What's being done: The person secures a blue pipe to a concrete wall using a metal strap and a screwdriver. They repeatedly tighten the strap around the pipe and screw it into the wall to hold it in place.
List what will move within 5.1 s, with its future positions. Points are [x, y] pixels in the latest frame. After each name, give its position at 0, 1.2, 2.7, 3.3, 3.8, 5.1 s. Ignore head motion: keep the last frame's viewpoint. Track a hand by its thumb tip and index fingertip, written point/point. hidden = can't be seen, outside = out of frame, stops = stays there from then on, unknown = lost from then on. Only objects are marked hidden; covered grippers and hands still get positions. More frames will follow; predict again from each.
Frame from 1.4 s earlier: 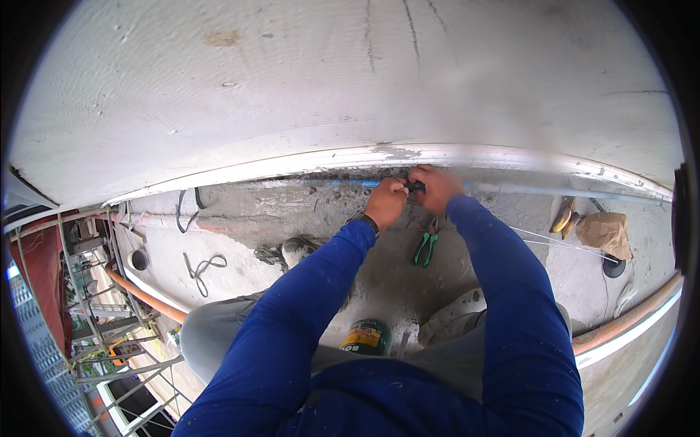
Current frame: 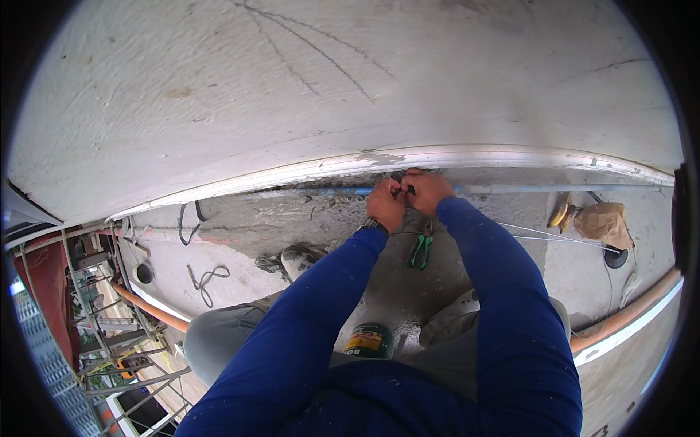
left hand: [401, 194]/[396, 188] [401, 200]/[403, 195] [401, 200]/[399, 200] [398, 216]/[400, 205] stops

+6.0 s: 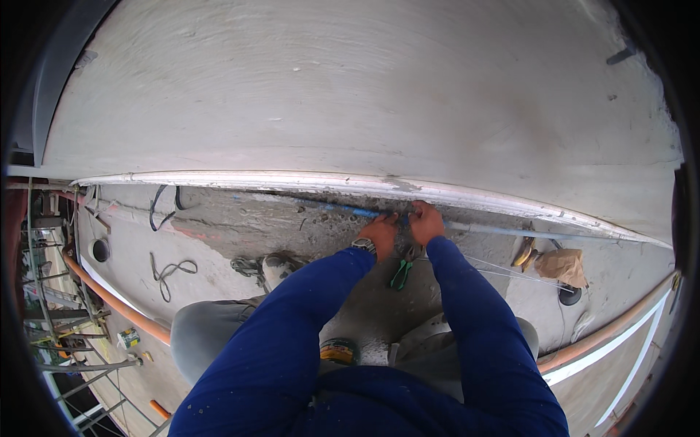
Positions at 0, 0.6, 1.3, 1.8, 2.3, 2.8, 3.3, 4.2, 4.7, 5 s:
black rubber strip: [404, 219] [396, 217] [398, 219] [398, 228] [397, 224] [396, 226] [390, 229] stops
right hand: [411, 216]/[415, 206] [400, 209]/[409, 208] [402, 225]/[403, 221] [405, 230]/[406, 229] [397, 227]/[395, 223] [394, 228]/[394, 226] [396, 225]/[395, 232] [395, 226]/[397, 231] [395, 223]/[396, 227] [399, 224]/[397, 225]

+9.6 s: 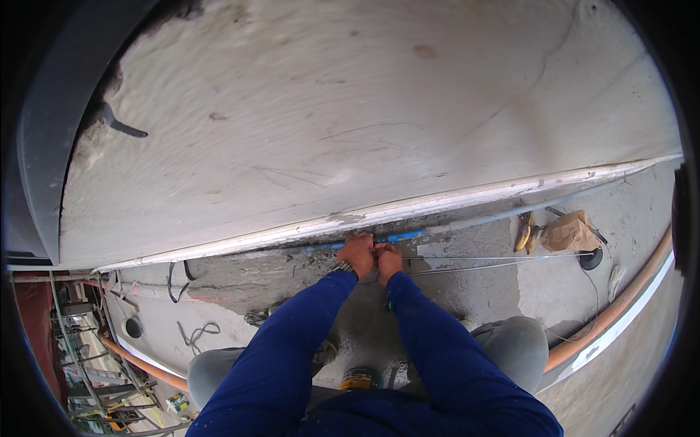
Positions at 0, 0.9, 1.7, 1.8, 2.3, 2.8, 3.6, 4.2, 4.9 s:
black rubber strip: [375, 247] [377, 244] [377, 243] [379, 242] [379, 240] [383, 241] [384, 238] [390, 236] hidden
left hand: [370, 252]/[369, 248] [368, 248]/[367, 239] [365, 249]/[363, 240] [366, 247]/[363, 239] [367, 247]/[366, 239] [367, 282]/[371, 269] [381, 274]/[379, 247] [374, 302]/[380, 287] [253, 358]/[250, 356]
right hand: [376, 249]/[374, 246] [387, 246]/[384, 244] [389, 249]/[389, 247] [390, 248]/[393, 243] [383, 263]/[390, 237] [395, 265]/[399, 232] [393, 260]/[396, 230] [399, 258]/[399, 228] [403, 260]/[407, 224]

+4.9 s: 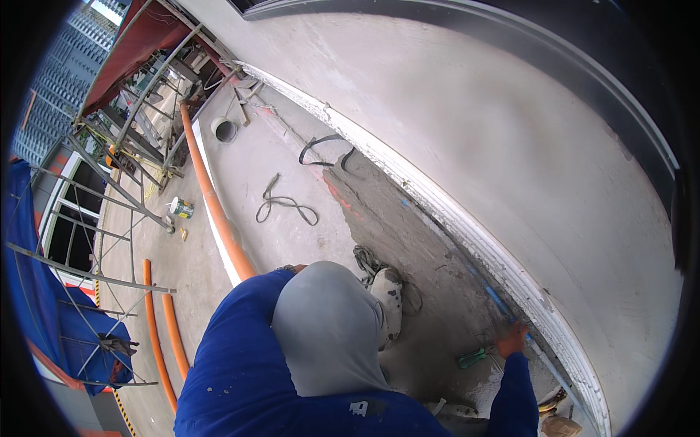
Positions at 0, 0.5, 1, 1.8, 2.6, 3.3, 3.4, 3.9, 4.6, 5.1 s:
black rubber strip: hidden hidden hidden [517, 328] [509, 317] stops
black rubber strip: [345, 160] [345, 160] [345, 160] [383, 193] [482, 289] [482, 325] [485, 317] [485, 332] [490, 326] [490, 324]
left hand: [315, 273]/[313, 267] [337, 217]/[338, 209] [355, 197]/[355, 192] [394, 234]/[400, 225] [486, 315]/[486, 310] [473, 326]/[479, 320] [474, 317]/[490, 306] [473, 329]/[499, 304] [473, 327]/[497, 308] [486, 317]/[488, 313]
right hand: [495, 341]/[519, 323] [492, 347]/[521, 330] [494, 351]/[522, 334] [492, 348]/[521, 329] [491, 347]/[518, 321] [487, 346]/[516, 319] [488, 346]/[515, 319] [492, 344]/[514, 321] [505, 313]/[512, 314] [503, 314]/[509, 316]

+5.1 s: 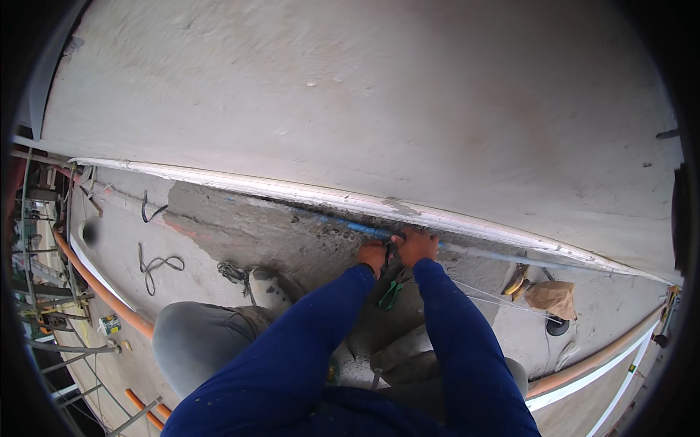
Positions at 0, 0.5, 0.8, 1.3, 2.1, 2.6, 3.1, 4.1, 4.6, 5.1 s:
black rubber strip: [387, 255] [389, 258] [393, 258] [394, 257] [389, 263] [390, 260] [388, 246] [384, 241] [379, 244] [370, 244]
left hand: [384, 248]/[384, 243] [385, 248]/[388, 246] [392, 241]/[393, 242] [393, 246]/[393, 245] [388, 256]/[389, 256] [388, 257]/[392, 261] [385, 243]/[389, 250] [390, 223]/[394, 221] [385, 226]/[389, 226] [375, 221]/[377, 218]

